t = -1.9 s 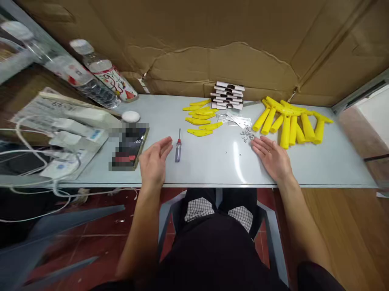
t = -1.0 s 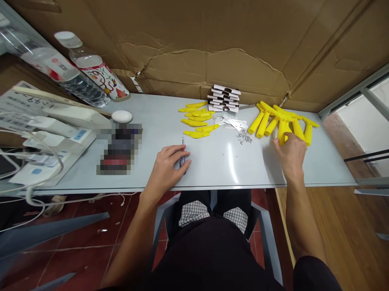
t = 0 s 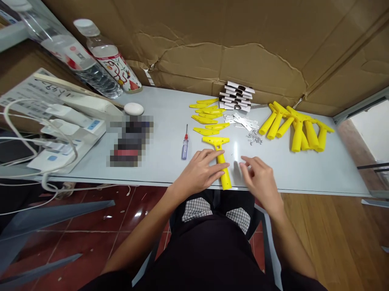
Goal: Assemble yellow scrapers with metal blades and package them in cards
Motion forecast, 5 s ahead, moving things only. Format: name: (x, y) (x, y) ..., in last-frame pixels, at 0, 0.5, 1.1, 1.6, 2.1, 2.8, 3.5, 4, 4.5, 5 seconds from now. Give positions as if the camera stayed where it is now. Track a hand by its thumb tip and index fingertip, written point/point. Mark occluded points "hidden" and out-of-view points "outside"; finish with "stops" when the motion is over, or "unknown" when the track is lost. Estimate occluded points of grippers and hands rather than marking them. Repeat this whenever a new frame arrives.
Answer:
yellow scraper handle: (221, 160) (217, 162) (218, 162) (221, 161) (221, 161) (231, 165) (232, 163) (231, 161) stops
metal scraper blade: (243, 121) (243, 121) (243, 121) (241, 118) (242, 119) (239, 121) (241, 118) (236, 129) (242, 124) (238, 124)
left hand: (221, 171)/(229, 165) (216, 174)/(223, 170) (218, 174)/(223, 172) (223, 131)/(221, 130) (212, 143)/(212, 143) (223, 149)/(218, 143) (236, 144)/(234, 142) (235, 143)/(235, 139) (235, 141)/(234, 138) (234, 136)/(230, 136)
right hand: (240, 164)/(237, 158) (251, 145)/(246, 146) (249, 134)/(246, 137) (243, 124)/(246, 122) (246, 125)/(247, 125) (246, 125)/(244, 127) (248, 123)/(245, 125) (241, 133)/(241, 134) (244, 134)/(241, 121) (233, 126)/(240, 131)

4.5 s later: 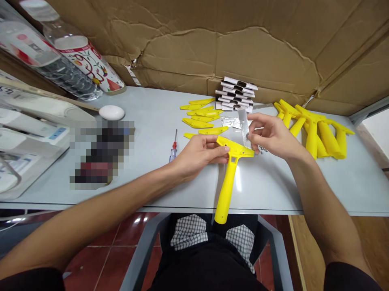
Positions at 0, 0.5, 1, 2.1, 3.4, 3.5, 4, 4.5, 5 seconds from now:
yellow scraper handle: (229, 178) (229, 176) (230, 177) (229, 174) (235, 163) (235, 163) (235, 165) stops
metal scraper blade: (244, 129) (239, 128) (235, 130) (223, 138) (228, 128) (229, 128) (227, 131) (226, 132) hidden
yellow clamp plate: (197, 124) (197, 124) (197, 124) (197, 124) (203, 131) (203, 131) (203, 125) (217, 118) (224, 134)
left hand: (235, 151)/(234, 146) (233, 145)/(229, 144) (235, 145)/(230, 144) (222, 139)/(213, 127) (203, 137)/(206, 134) (202, 141)/(206, 137) (202, 142)/(206, 143) (211, 113)/(203, 111) (220, 129)/(214, 131)
right hand: (247, 141)/(243, 125) (232, 132)/(241, 137) (246, 125)/(254, 125) (231, 142)/(236, 138) (239, 132)/(242, 127) (238, 133)/(242, 128) (237, 134)/(240, 129) stops

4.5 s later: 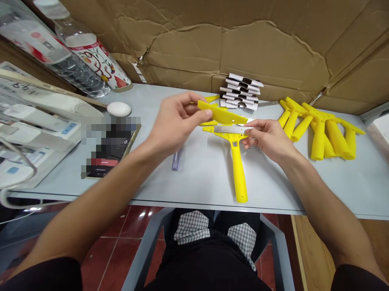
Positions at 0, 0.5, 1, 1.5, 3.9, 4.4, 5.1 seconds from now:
yellow clamp plate: (222, 115) (228, 131) (230, 134) (231, 138) (231, 137) (234, 138) (237, 140)
small silver screw: hidden hidden hidden hidden hidden (255, 141) (244, 135)
left hand: (216, 110)/(209, 108) (225, 127)/(219, 128) (226, 132)/(217, 127) (229, 136)/(222, 131) (224, 133)/(225, 135) (226, 134)/(227, 134) (229, 135)/(232, 140)

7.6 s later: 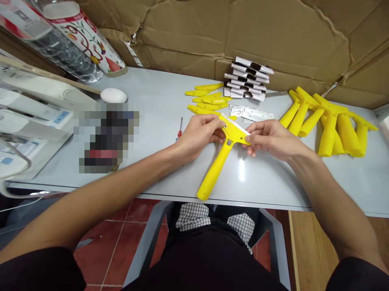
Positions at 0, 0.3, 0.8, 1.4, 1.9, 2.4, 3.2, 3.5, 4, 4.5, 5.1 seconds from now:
yellow scraper handle: (220, 160) (220, 161) (225, 160) (232, 156) (229, 147) (218, 142) (207, 156) (209, 162) (210, 164) (208, 163) (202, 146)
metal scraper blade: (236, 125) (236, 126) (243, 124) (252, 119) (247, 118) (248, 113) (230, 115) (233, 121) (231, 123) (228, 119) (214, 101)
yellow clamp plate: (233, 132) (233, 132) (239, 131) (248, 126) (243, 125) (243, 120) (227, 123) (229, 129) (229, 131) (227, 127) (213, 110)
small purple-handled screwdriver: (179, 135) (179, 135) (179, 142) (228, 149) (228, 149) (228, 149) (228, 149) (228, 149) (228, 149) (228, 149) (233, 146)
small silver screw: (226, 126) (225, 127) (232, 125) (241, 121) hidden hidden (221, 120) (223, 127) (226, 131) (221, 125) (207, 107)
small silver screw: hidden hidden hidden hidden hidden hidden hidden (249, 139) (240, 141) (240, 136) (225, 114)
left hand: (227, 124)/(228, 128) (228, 126)/(224, 118) (189, 144)/(189, 138) (226, 127)/(228, 116) (236, 141)/(237, 116) (236, 134)/(237, 120) (233, 143)/(221, 150) (234, 148)/(224, 156) (237, 153)/(226, 156) (231, 147)/(222, 151) (220, 126)/(212, 129)
right hand: (240, 143)/(245, 139) (240, 144)/(245, 138) (247, 143)/(252, 137) (255, 139)/(260, 132) (249, 137)/(257, 132) (267, 115)/(262, 126) unknown

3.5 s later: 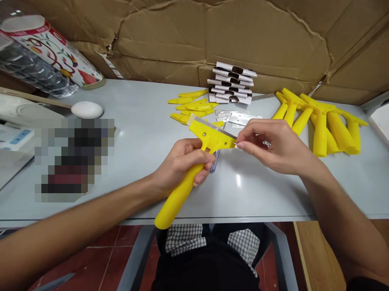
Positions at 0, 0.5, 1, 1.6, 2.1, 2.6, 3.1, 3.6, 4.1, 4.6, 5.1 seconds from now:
yellow scraper handle: (189, 175) (190, 178) (188, 177) (184, 157) (197, 156) (194, 157) (233, 149) (234, 152) (231, 151) (214, 149) (198, 166)
metal scraper blade: (214, 127) (212, 129) (208, 125) (191, 106) (207, 108) (207, 107) (258, 109) (260, 113) (255, 111) (237, 96) (215, 116)
yellow clamp plate: (211, 136) (210, 138) (208, 134) (192, 117) (207, 117) (206, 117) (255, 117) (257, 121) (253, 118) (235, 107) (214, 124)
small purple-handled screwdriver: (216, 158) (216, 158) (216, 158) (221, 154) (256, 125) (265, 158) (270, 159) (262, 159) (254, 156) (261, 155) (266, 130)
small silver screw: (204, 134) (207, 138) (201, 132) (184, 114) (200, 114) (197, 116) (249, 113) (250, 117) (246, 114) (225, 102) (207, 123)
small silver screw: (235, 145) (226, 148) (223, 142) (206, 120) (220, 121) (219, 122) (265, 123) (266, 126) (263, 124) (249, 112) (226, 130)
left hand: (218, 157)/(207, 166) (222, 162)/(210, 167) (215, 156)/(205, 161) (201, 133)/(194, 137) (214, 134)/(206, 133) (214, 137)/(205, 138) (255, 134)/(250, 134) (256, 136)/(250, 139) (254, 134)/(247, 135) (238, 129)/(228, 128) (221, 143)/(213, 145)
right hand: (237, 145)/(239, 150) (228, 148)/(231, 153) (224, 134)/(233, 141) (234, 154)/(218, 157) (256, 130)/(249, 129) (274, 168)/(271, 163) (278, 163)/(272, 159) (263, 160)/(257, 158) (257, 161)/(248, 151) (257, 155)/(249, 153) (259, 131)/(253, 134)

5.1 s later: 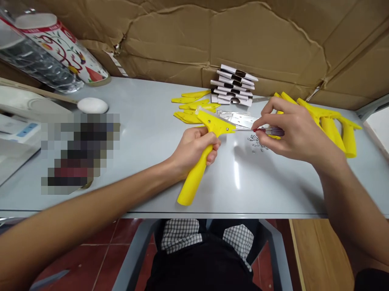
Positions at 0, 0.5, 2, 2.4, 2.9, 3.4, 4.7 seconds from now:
right hand: (258, 132)/(253, 134) (254, 134)/(249, 136) (257, 134)/(260, 141) (257, 132)/(263, 129) (261, 136)/(265, 126) (261, 132)/(263, 128) (261, 137)/(262, 128)

